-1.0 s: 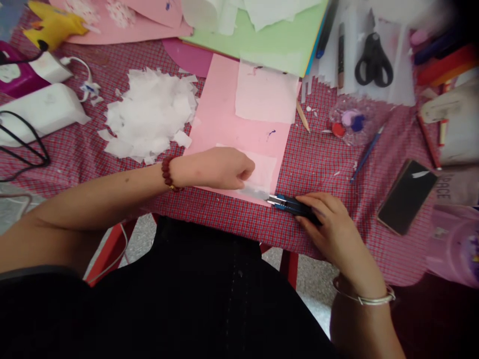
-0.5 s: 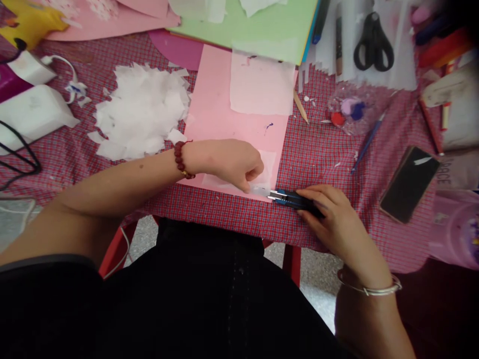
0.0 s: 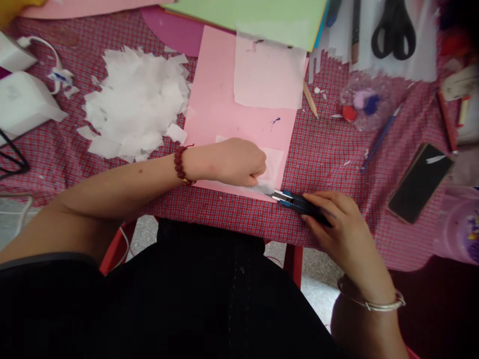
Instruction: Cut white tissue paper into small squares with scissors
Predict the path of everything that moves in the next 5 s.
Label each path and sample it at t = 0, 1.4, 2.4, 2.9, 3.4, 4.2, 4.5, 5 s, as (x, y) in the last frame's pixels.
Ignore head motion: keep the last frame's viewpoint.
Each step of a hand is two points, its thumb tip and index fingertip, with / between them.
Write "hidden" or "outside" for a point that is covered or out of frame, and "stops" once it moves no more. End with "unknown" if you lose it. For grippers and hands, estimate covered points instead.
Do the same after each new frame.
black and blue utility knife: (297, 203) (298, 215) (285, 216) (286, 215) (288, 213) (283, 201) (279, 197) (275, 194)
left hand: (254, 178)/(243, 183) (256, 178)/(244, 182) (256, 178)/(244, 182) (238, 176)/(224, 174) (219, 171)/(205, 177) stops
right hand: (304, 212)/(302, 196) (306, 230)/(306, 212) (294, 228)/(292, 211) (295, 229)/(296, 213) (294, 227)/(295, 212) (288, 212)/(290, 197) (285, 207)/(282, 190) (283, 205)/(279, 188)

